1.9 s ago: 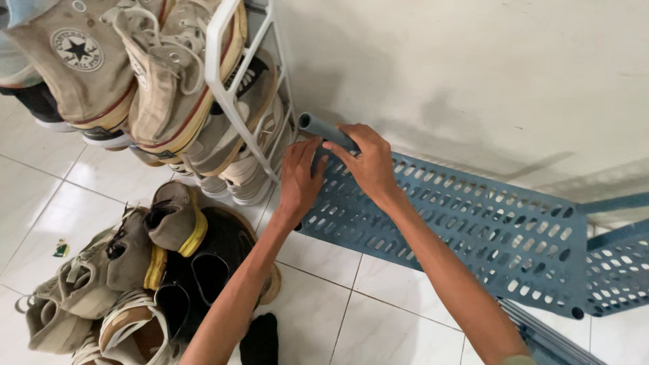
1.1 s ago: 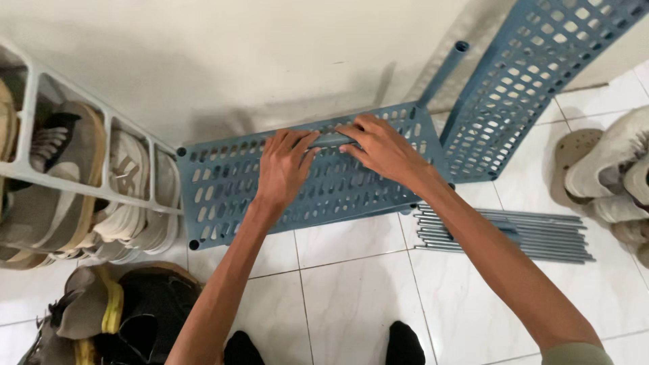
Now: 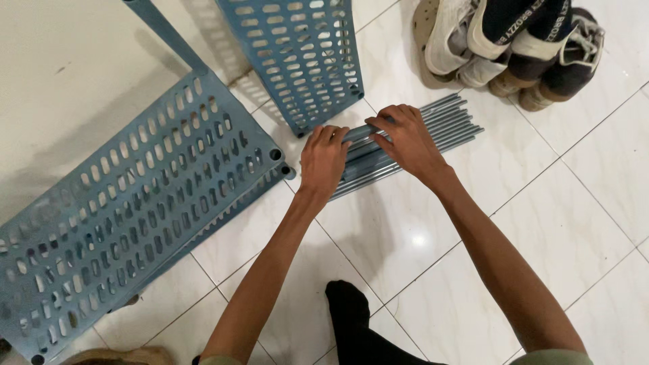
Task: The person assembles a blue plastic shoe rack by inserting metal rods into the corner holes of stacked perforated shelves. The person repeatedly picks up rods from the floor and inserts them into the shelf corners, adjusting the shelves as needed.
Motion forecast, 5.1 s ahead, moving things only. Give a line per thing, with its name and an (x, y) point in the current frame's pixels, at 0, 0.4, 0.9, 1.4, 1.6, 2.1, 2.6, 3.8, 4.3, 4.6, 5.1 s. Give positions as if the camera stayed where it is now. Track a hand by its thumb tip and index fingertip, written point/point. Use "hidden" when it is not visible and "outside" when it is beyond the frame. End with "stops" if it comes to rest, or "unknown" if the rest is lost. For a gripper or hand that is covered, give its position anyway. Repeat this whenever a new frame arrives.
short blue plastic tube: (360, 132) (358, 137) (352, 144) (352, 143) (355, 141) (372, 149) stops
short blue plastic tube: (163, 32) (163, 32) (163, 32) (163, 32) (163, 32) (163, 32) (163, 32) (194, 60) (195, 57) stops
left hand: (348, 146)/(347, 131) (349, 142)/(347, 128) (344, 146)/(345, 135) (344, 146)/(344, 135) (344, 145)/(345, 131) (332, 127)/(325, 103) (200, 117)/(176, 97) (204, 119)/(184, 93) (200, 107)/(196, 99) (198, 111)/(188, 90) (197, 112)/(188, 93)
right hand: (373, 138)/(369, 124) (371, 135)/(367, 123) (366, 139)/(364, 129) (366, 134)/(364, 126) (366, 130)/(362, 123) (327, 96)/(322, 88) (212, 100)/(208, 85) (178, 50)/(169, 49) (172, 68)/(162, 72) (175, 43)/(168, 43) (184, 77)/(163, 76)

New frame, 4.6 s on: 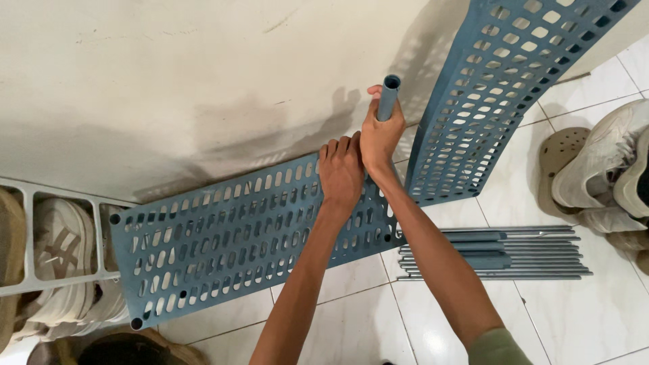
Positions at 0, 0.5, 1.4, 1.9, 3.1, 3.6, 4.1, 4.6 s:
short blue plastic tube: (385, 109) (384, 110) (377, 108) (394, 126) (490, 237) (484, 238) (482, 239) (465, 242)
thin metal rod: hidden hidden hidden hidden (529, 223) (529, 223) (529, 223) (518, 214)
left hand: (358, 152)/(357, 133) (356, 152)/(356, 135) (354, 148)/(354, 135) (357, 147)/(358, 131) (474, 242)/(480, 229) (472, 245)/(478, 234) (477, 243)/(478, 238) (477, 239)/(482, 230)
right hand: (374, 97)/(367, 95) (365, 123)/(350, 118) (367, 139)/(372, 125) (398, 150)/(408, 130) (534, 252)/(530, 232) (527, 254)/(521, 235) (526, 245)/(522, 238) (500, 223)/(493, 215)

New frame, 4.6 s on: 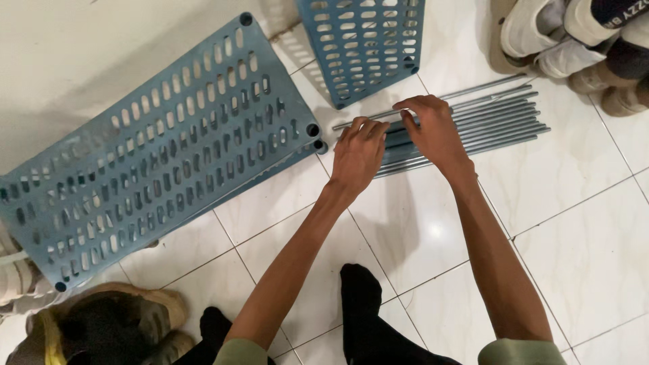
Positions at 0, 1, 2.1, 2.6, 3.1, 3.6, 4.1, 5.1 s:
blue perforated plastic shelf: (162, 157) (170, 162) (164, 167) (171, 166) (158, 174) (141, 196) (125, 196) (120, 187)
thin metal rod: (430, 101) (396, 117) stops
left hand: (382, 138)/(386, 128) (235, 152)/(220, 129) (208, 80)/(204, 69) (237, 44)/(239, 47) (222, 33)/(221, 43) (206, 60)/(206, 66) (201, 74)/(197, 78) (234, 101)/(209, 82)
right hand: (405, 114)/(396, 108) (270, 108)/(272, 70) (244, 88)/(258, 51) (246, 47)/(261, 50) (244, 61)/(233, 38) (232, 82)/(223, 68) (228, 100)/(216, 80) (234, 101)/(216, 78)

